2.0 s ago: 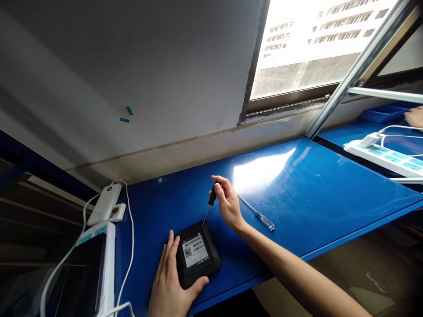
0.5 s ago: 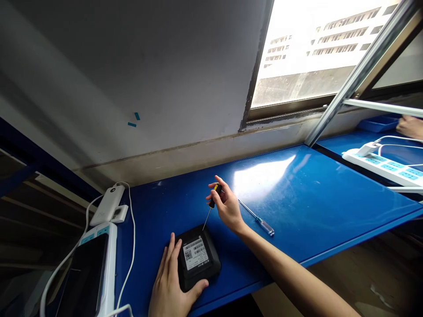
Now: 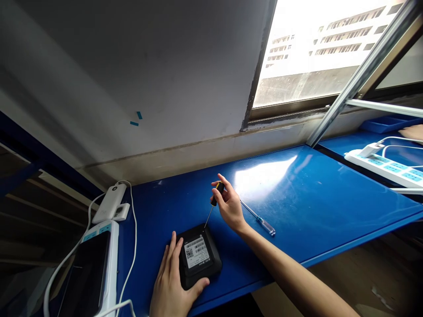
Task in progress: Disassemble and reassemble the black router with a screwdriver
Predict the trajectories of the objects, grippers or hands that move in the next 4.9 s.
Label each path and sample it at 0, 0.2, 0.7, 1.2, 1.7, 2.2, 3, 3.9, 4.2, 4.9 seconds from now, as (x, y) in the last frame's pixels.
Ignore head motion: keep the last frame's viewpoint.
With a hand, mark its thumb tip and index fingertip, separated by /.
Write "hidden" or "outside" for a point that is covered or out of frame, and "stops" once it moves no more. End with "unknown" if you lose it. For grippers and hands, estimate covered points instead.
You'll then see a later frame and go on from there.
black router cover with white label: (199, 254) (199, 253) (199, 254) (199, 254) (204, 252) (204, 251) (195, 243) stops
black and yellow screwdriver: (214, 201) (215, 200) (215, 199) (212, 202) (213, 202) (216, 199) (210, 211) stops
right hand: (214, 189)/(217, 175) (214, 189)/(217, 174) (216, 187)/(219, 178) (212, 191)/(216, 181) (212, 191)/(215, 181) (218, 186)/(221, 177) (204, 199)/(204, 190) (205, 197)/(204, 189) (208, 194)/(204, 186) (209, 193)/(204, 187)

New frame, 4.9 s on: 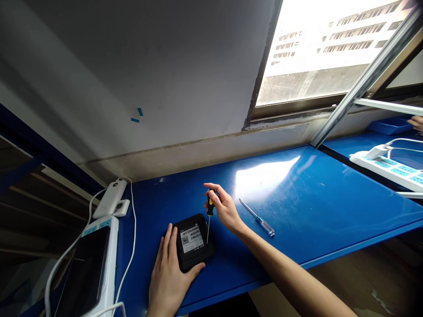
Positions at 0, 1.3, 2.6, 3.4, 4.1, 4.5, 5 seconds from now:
black and yellow screwdriver: (210, 210) (196, 218) (197, 216) (196, 217) (215, 207) (214, 212) (221, 214)
right hand: (209, 191)/(204, 186) (196, 209)/(199, 197) (201, 203)/(197, 190) (200, 205)/(195, 191) (208, 194)/(207, 183) (207, 200)/(209, 188) (266, 231)/(272, 223)

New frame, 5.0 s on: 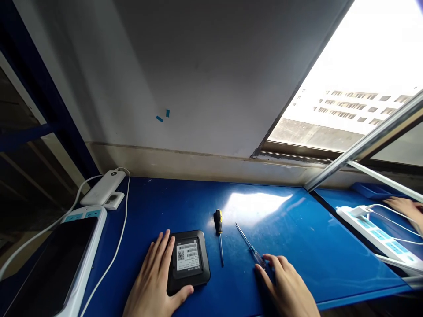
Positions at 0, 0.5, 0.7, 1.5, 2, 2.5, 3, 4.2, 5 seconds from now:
clear-handled screwdriver: (252, 250) (264, 246) (250, 250) (206, 232) (211, 239) (222, 266) (224, 268) (231, 264) (223, 283)
left hand: (183, 278)/(173, 237) (183, 282)/(174, 239) (183, 284)/(175, 240) (185, 297)/(180, 244) (185, 296)/(179, 243) (184, 294)/(180, 243) stops
right hand: (258, 264)/(263, 257) (275, 250)/(275, 246) (264, 246)/(262, 234) (218, 227)/(217, 215) (225, 230)/(224, 217) (236, 256)/(236, 244) (235, 259)/(237, 252) (244, 257)/(247, 248) (228, 281)/(229, 278)

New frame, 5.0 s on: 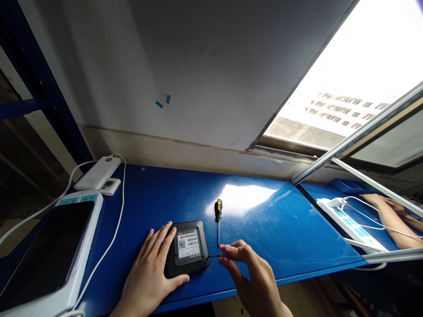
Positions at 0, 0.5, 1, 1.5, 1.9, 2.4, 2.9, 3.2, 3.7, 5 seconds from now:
clear-handled screwdriver: (223, 255) (235, 253) (236, 253) (239, 249) (233, 252) (227, 228) (229, 229) (229, 228) (229, 231) (244, 228)
left hand: (180, 270)/(175, 228) (178, 266)/(171, 228) (176, 265)/(169, 228) (172, 265)/(171, 222) (172, 270)/(174, 222) (170, 271)/(172, 222) (169, 272)/(173, 221) (168, 273)/(173, 221) (174, 274)/(174, 221) (175, 272)/(174, 221)
right hand: (226, 256)/(227, 253) (248, 252)/(251, 254) (248, 251)/(243, 249) (247, 246)/(239, 245) (243, 248)/(238, 251) (234, 227)/(232, 227) (236, 228)/(234, 227) (236, 228)/(234, 227) (238, 230)/(234, 228) (249, 230)/(248, 232)

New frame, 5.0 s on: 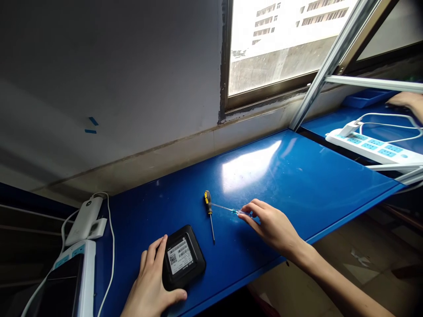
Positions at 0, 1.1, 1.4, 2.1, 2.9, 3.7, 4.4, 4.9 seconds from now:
black router cover with white label: (182, 257) (183, 258) (184, 259) (181, 261) (181, 268) (199, 249) (192, 249) (175, 220)
router half with green circuit board: hidden hidden hidden hidden hidden (137, 287) (127, 297) (127, 297)
left hand: (176, 286)/(166, 235) (187, 275)/(166, 239) (187, 283)/(170, 238) (183, 292)/(172, 236) (175, 303)/(169, 239) outside/(129, 251) (201, 275)/(194, 210) (188, 236)/(168, 193)
right hand: (241, 214)/(243, 214) (177, 221)/(186, 224) (176, 222)/(183, 222) (175, 221)/(186, 225) (203, 298)/(173, 236) (220, 274)/(198, 214) (203, 282)/(179, 212) (190, 252)/(173, 191)

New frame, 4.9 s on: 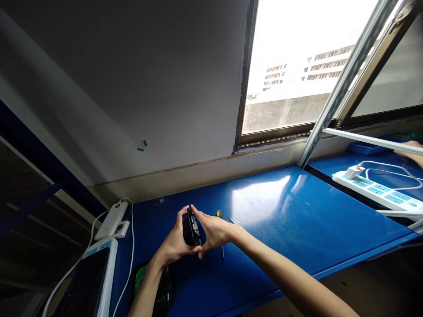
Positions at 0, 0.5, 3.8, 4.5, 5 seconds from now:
black router cover with white label: (192, 229) (190, 228) (197, 262) stops
black and yellow screwdriver: (221, 225) (221, 225) (216, 220) (203, 221) (203, 221)
left hand: (201, 247)/(187, 205) (188, 244)/(180, 208) outside/(181, 301) (201, 280)/(184, 242) (201, 280)/(185, 243)
right hand: (202, 264)/(190, 205) (202, 251)/(188, 206) (213, 215)/(213, 203) (204, 221)/(204, 206) (205, 220)/(204, 207)

